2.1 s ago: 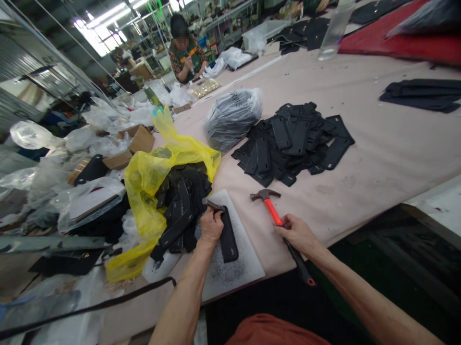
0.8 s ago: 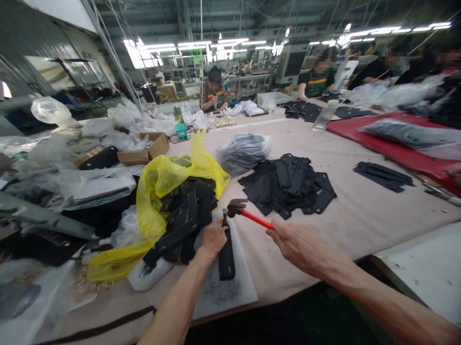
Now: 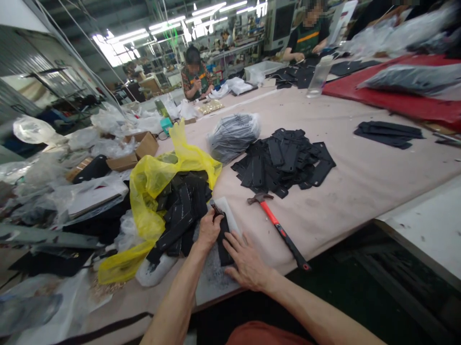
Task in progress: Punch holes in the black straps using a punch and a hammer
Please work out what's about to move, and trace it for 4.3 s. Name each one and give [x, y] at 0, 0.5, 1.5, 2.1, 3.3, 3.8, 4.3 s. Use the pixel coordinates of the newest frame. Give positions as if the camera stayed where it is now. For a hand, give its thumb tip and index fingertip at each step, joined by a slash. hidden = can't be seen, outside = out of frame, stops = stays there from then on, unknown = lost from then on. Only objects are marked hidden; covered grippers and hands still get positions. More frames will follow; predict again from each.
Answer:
claw hammer with red and black handle: [275, 223] [275, 223] [275, 223] [275, 223] [274, 230] [285, 174] [245, 218]
metal hole punch: [215, 208] [204, 208] [206, 221] [209, 220] [222, 217] stops
black strap: [224, 240] [224, 239] [221, 213] stops
left hand: [220, 215]/[222, 212] [215, 215]/[216, 214] [217, 225]/[219, 221] [219, 223]/[222, 220] [223, 224]/[225, 221] stops
right hand: [225, 269]/[222, 242] [228, 264]/[222, 241] [232, 230]/[228, 217] [231, 229]/[228, 216] [267, 231]/[269, 233] [263, 203]/[267, 208] [260, 211]/[266, 216]

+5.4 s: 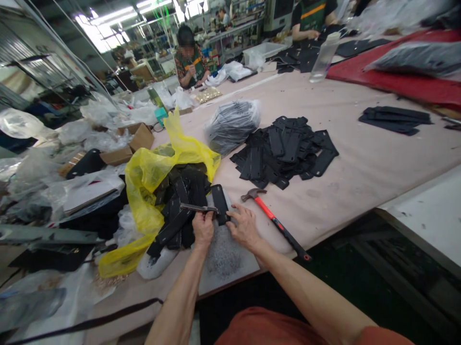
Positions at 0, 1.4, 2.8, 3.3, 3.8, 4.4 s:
metal hole punch: [197, 208] [202, 214] hidden hidden [203, 216] [205, 215]
black strap: hidden hidden hidden hidden [236, 202] [230, 222]
right hand: [230, 222]/[227, 214] [231, 208]/[228, 198] unknown

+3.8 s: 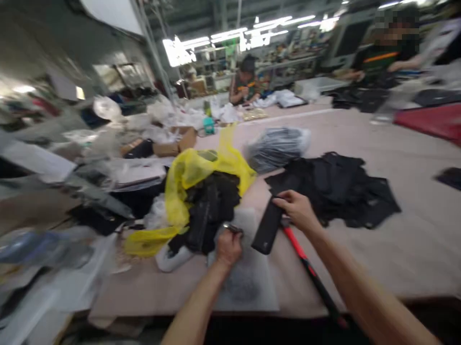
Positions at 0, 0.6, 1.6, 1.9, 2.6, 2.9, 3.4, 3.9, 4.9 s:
claw hammer with red and black handle: [303, 259] [303, 259] [303, 259] [303, 259] [303, 259] [303, 259] [304, 263] [441, 159] [304, 239]
metal hole punch: [232, 228] [234, 227] [240, 222] [240, 220] [245, 219] [242, 219] [247, 219] [252, 218] [248, 217]
black strap: [269, 225] [254, 243] [252, 255] stops
left hand: [240, 234]/[243, 232] [240, 233]/[242, 229] [247, 227]/[250, 225] stops
right hand: [273, 201]/[275, 199] [254, 226]/[255, 214] [256, 265]/[254, 241] [256, 264]/[255, 241] [257, 265]/[256, 241] [281, 252]/[282, 238] [301, 265]/[303, 267] [374, 206]/[363, 210] [308, 243]/[306, 247]

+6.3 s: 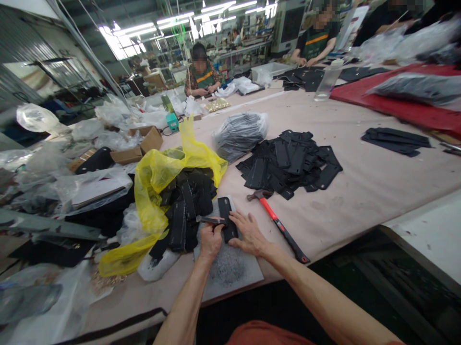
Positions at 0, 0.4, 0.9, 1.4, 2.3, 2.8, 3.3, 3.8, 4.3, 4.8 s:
claw hammer with red and black handle: [274, 219] [274, 219] [274, 219] [274, 219] [274, 217] [273, 219] [274, 220] [274, 220] [274, 222] [348, 117]
metal hole punch: [210, 220] [211, 222] [213, 225] [213, 223] [221, 221] [219, 221] [214, 222] [221, 221] [223, 220] [225, 219]
right hand: [230, 241]/[228, 218] [232, 242]/[230, 217] [230, 236]/[231, 215] [231, 235]/[231, 213] [271, 221]/[271, 210] [279, 225]/[278, 222] [279, 225]/[279, 221] [279, 225]/[279, 221] [269, 221]/[270, 223] [310, 175]/[298, 183]

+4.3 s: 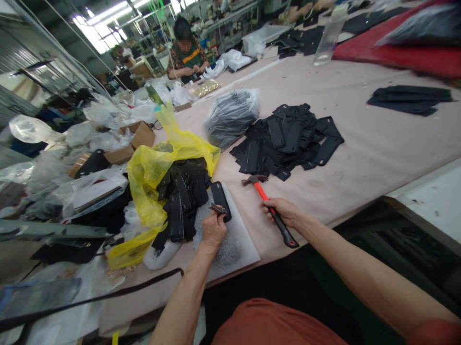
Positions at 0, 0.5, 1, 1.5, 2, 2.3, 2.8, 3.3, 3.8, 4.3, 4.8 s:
claw hammer with red and black handle: [269, 205] [311, 77] [278, 175] [268, 202] [263, 210] stops
metal hole punch: [218, 209] [219, 208] [222, 209] [221, 208] [220, 209] [198, 203] [200, 213] [202, 213] stops
black strap: [221, 201] [221, 201] [221, 201] [221, 201] [220, 200] [219, 203] [219, 204] [216, 204] [213, 205] stops
left hand: [221, 215]/[223, 208] [221, 216]/[223, 211] [221, 216]/[224, 211] [221, 216]/[224, 210] [221, 215]/[223, 209] [213, 210]/[214, 208] [212, 218]/[213, 214] stops
right hand: [263, 205]/[264, 206] [273, 155]/[268, 164] unknown

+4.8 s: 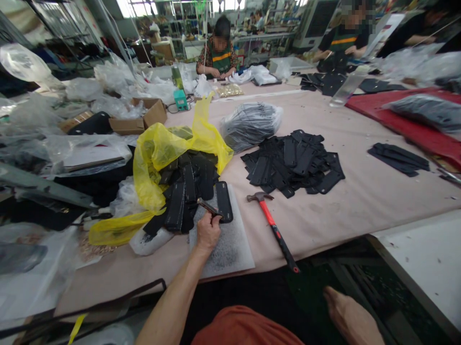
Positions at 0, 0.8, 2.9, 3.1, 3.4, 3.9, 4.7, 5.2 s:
metal hole punch: [209, 207] [206, 212] hidden hidden [200, 222] [202, 224] [201, 222] [198, 222]
black strap: hidden hidden hidden hidden hidden hidden [186, 193] [205, 196]
right hand: [321, 295]/[326, 301] [238, 207]/[237, 203] unknown

